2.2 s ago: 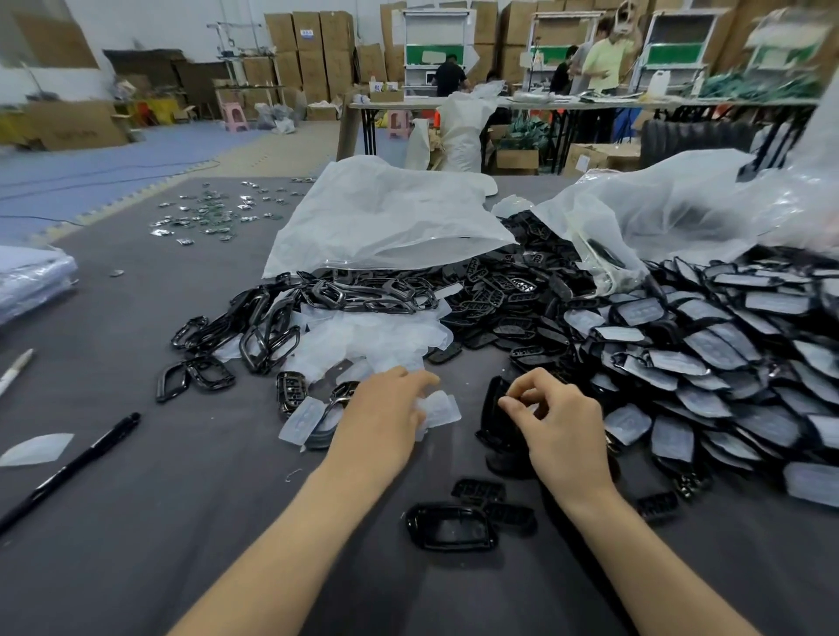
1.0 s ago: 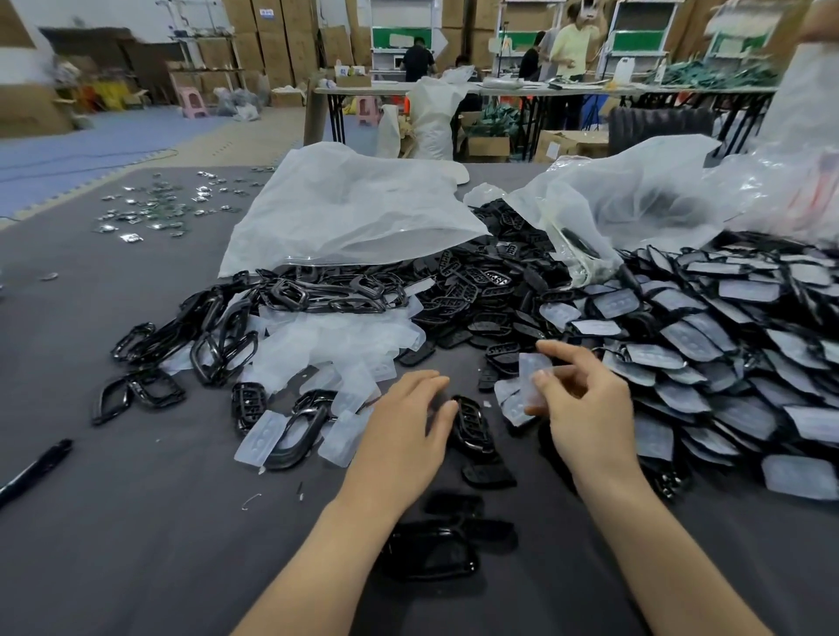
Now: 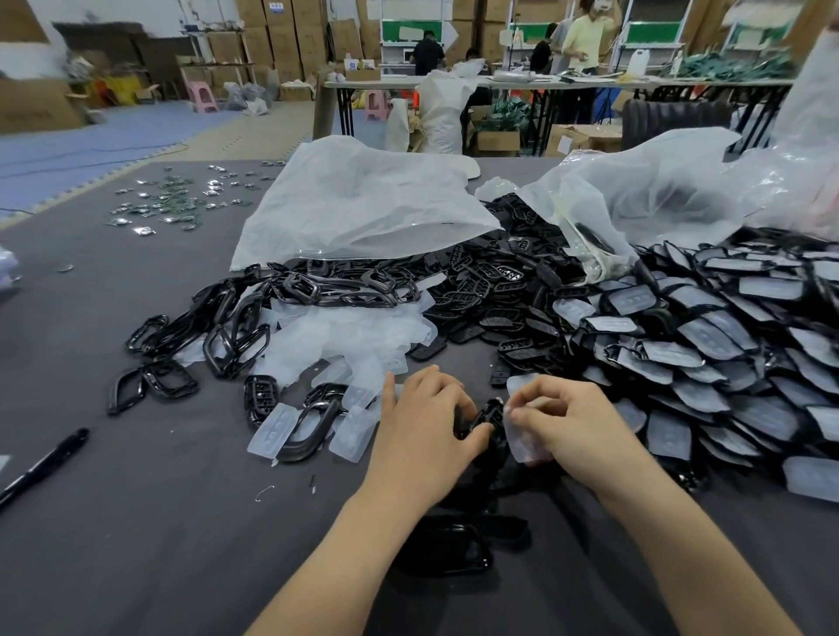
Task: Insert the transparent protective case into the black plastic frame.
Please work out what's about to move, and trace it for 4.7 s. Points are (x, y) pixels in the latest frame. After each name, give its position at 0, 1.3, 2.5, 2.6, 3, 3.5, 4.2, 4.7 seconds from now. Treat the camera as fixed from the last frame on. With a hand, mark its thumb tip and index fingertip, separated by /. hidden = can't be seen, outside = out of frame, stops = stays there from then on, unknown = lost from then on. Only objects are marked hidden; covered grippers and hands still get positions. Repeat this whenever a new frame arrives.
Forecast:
black plastic key frame with buttons: (486, 428) (486, 373) (501, 393) (499, 394) (497, 396) (501, 401) (505, 406) (512, 415)
transparent protective case: (524, 426) (494, 391) (505, 394) (503, 394) (501, 397) (507, 398) (506, 404) hidden
left hand: (489, 416)/(474, 414) (493, 377)/(497, 357) (490, 370)/(507, 364) (495, 383)/(508, 365) (493, 387)/(503, 371) (492, 388)/(513, 378) (503, 397)/(510, 380) (514, 413)/(534, 375)
right hand: (508, 414)/(504, 417) (499, 374)/(504, 373) (511, 378)/(508, 377) (509, 379)/(507, 380) (507, 368)/(503, 383) (514, 364)/(519, 391) (517, 376)/(505, 375) (535, 385)/(516, 386)

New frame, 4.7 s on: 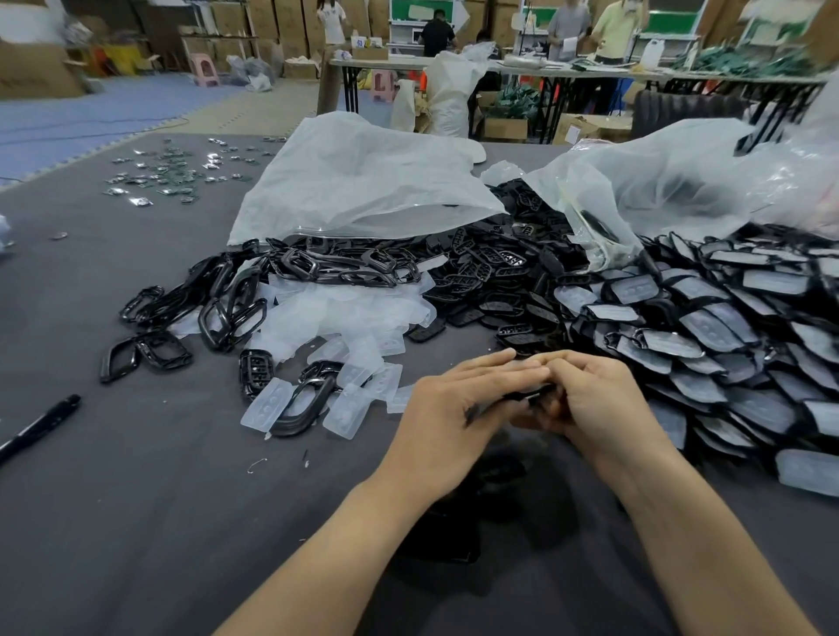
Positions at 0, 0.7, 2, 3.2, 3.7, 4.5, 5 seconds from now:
black plastic key frame with buttons: (511, 397) (495, 361) (525, 391) (495, 369) (498, 366) (516, 350) (508, 354)
left hand: (512, 397)/(535, 360) (482, 361)/(502, 347) (508, 400)/(535, 367) (469, 354)/(497, 351) (464, 352)/(498, 350) (501, 346)/(524, 347) (473, 361)/(509, 351)
right hand: (534, 370)/(516, 371) (525, 352)/(509, 349) (535, 351)/(529, 346) (526, 358)/(511, 365) (523, 355)/(500, 366) (556, 321)/(540, 347) (540, 329)/(519, 347)

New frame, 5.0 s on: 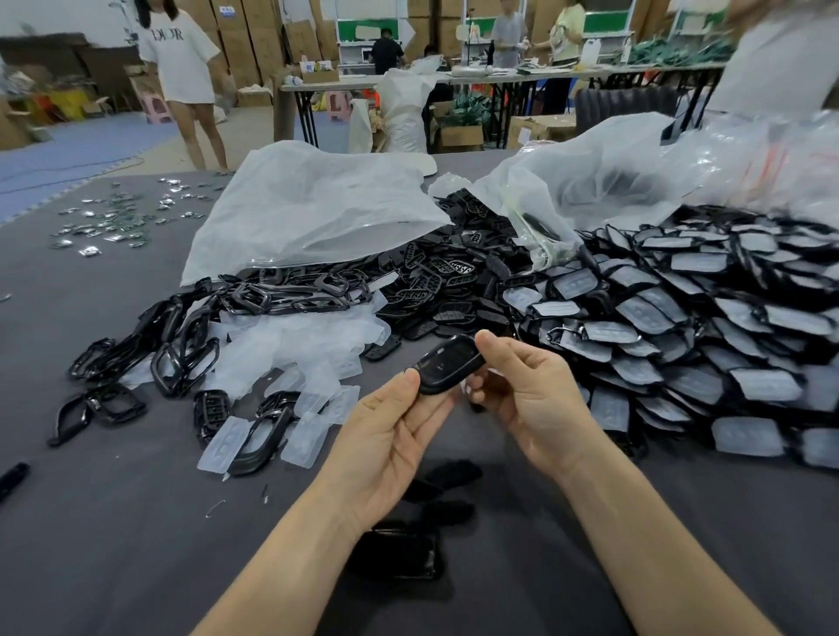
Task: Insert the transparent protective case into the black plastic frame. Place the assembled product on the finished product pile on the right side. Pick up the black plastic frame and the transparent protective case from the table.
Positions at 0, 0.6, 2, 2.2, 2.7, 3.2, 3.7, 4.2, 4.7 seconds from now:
black plastic key frame with buttons: (448, 365) (438, 383) hidden hidden hidden hidden hidden hidden hidden
black plastic key frame: hidden hidden hidden hidden hidden (305, 307) (384, 272) (435, 377) (430, 377)
black button insert: hidden hidden hidden hidden hidden hidden (401, 262) (477, 365) (466, 363)
left hand: (416, 375)/(449, 362) (410, 372)/(426, 332) (406, 369)/(427, 352) (408, 370)/(430, 355) (403, 370)/(421, 354) (399, 384)/(405, 364) (399, 367)/(419, 358) (428, 367)/(440, 370) (422, 364)/(435, 373)
right hand: (474, 337)/(459, 356) (470, 384)/(462, 383) (453, 326)/(449, 307) (404, 315)/(400, 293) (410, 288)/(427, 302) (314, 301)/(322, 310) (405, 263)/(381, 278) (469, 349)/(455, 364) (461, 353)/(452, 365)

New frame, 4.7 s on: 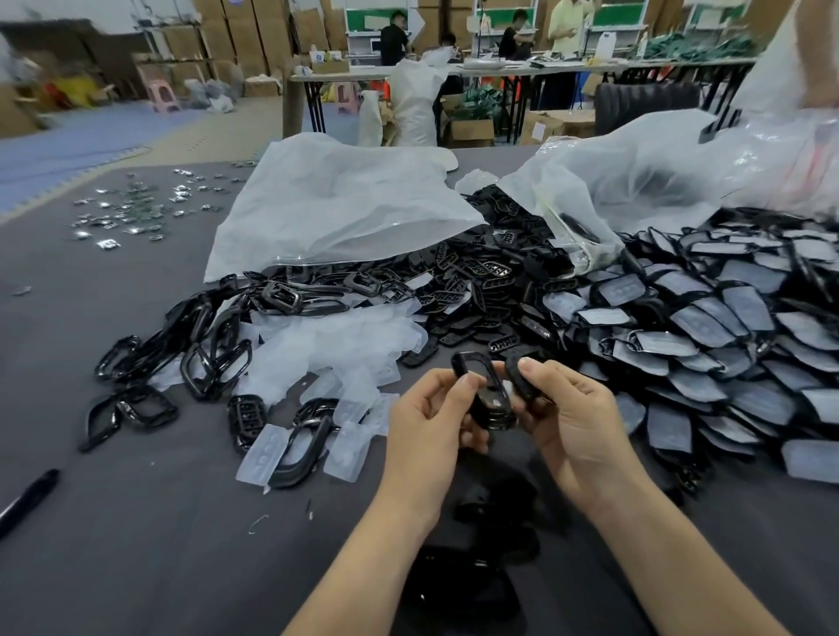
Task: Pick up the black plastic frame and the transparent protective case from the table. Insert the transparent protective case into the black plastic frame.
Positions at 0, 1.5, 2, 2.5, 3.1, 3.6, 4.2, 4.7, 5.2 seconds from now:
black plastic key frame: (482, 389) (488, 392) (486, 411) (481, 412) (485, 414) (485, 419) (478, 407) (488, 398) (494, 378)
black button insert: (523, 376) (537, 382) (502, 371) (495, 371) (498, 375) (495, 364) (492, 390) (491, 394) (498, 376)
left hand: (472, 375)/(487, 385) (472, 387)/(486, 368) (475, 381)/(483, 380) (476, 377)/(487, 388) (482, 382)/(490, 392) (487, 383)/(491, 389) (471, 387)/(487, 365) (479, 388)/(486, 365) (471, 371)/(493, 377)
right hand: (520, 366)/(506, 377) (528, 356)/(508, 368) (506, 380)/(502, 380) (519, 364)/(506, 352) (518, 362)/(503, 362) (508, 376)/(506, 363) (502, 391)/(487, 380) (493, 403)/(482, 390) (504, 393)/(494, 378)

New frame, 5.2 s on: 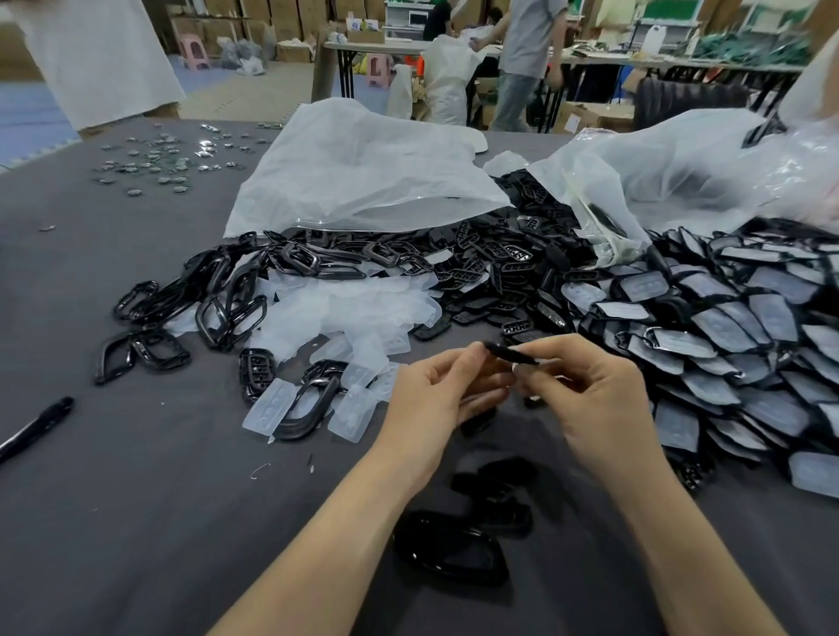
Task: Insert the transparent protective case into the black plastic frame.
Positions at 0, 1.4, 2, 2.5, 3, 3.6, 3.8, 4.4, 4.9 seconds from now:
black plastic key frame: (506, 355) (446, 356) (470, 367) (490, 376) (486, 374) (485, 371) (488, 372) (495, 380) (500, 382)
black button insert: (510, 354) (446, 354) (470, 364) (490, 373) (486, 371) (487, 369) (489, 369) hidden hidden
transparent protective case: hidden hidden hidden (499, 304) (524, 345) (534, 356) (532, 354) (500, 377) (503, 380)
left hand: (484, 346)/(505, 356) (441, 349)/(442, 334) unknown
right hand: (514, 373)/(506, 355) (517, 355)/(512, 344) unknown

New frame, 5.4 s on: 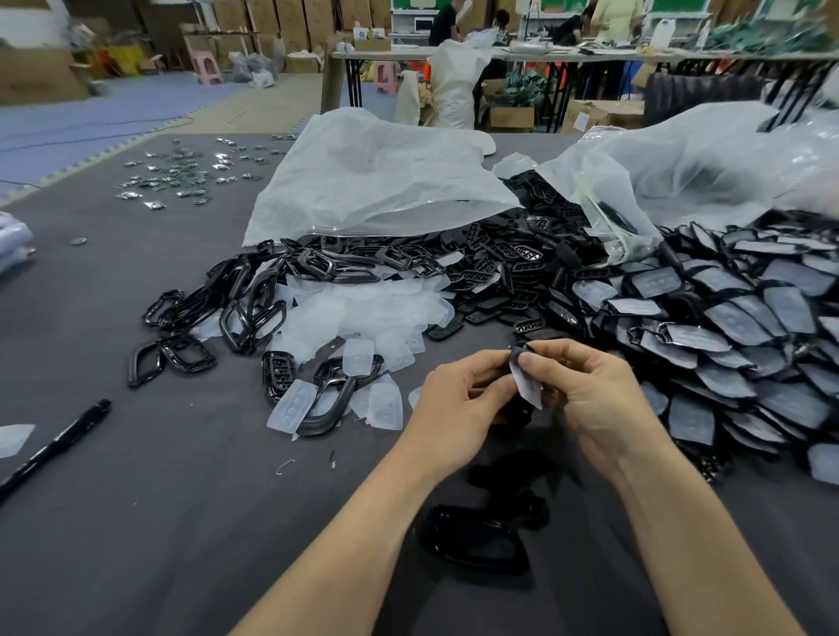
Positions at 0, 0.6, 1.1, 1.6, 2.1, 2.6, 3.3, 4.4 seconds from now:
black plastic key frame: (519, 383) (521, 380) (518, 379) (520, 380) (526, 371) (514, 371) (513, 362) (510, 357)
transparent protective case: (526, 380) (525, 379) (522, 381) (523, 381) (527, 372) (515, 373) (515, 362) hidden
left hand: (517, 376)/(536, 355) (509, 370)/(534, 351) (511, 378)/(525, 339) (510, 375)/(527, 339) (513, 367)/(526, 349) (497, 354)/(511, 354) (505, 370)/(511, 345) (504, 364)/(520, 348)
right hand: (516, 361)/(517, 355) (516, 355)/(522, 347) (515, 348)/(521, 350) (521, 350)/(516, 357) (531, 344)/(530, 354) (525, 346)/(515, 355) (533, 343)/(525, 349) (516, 345)/(515, 346)

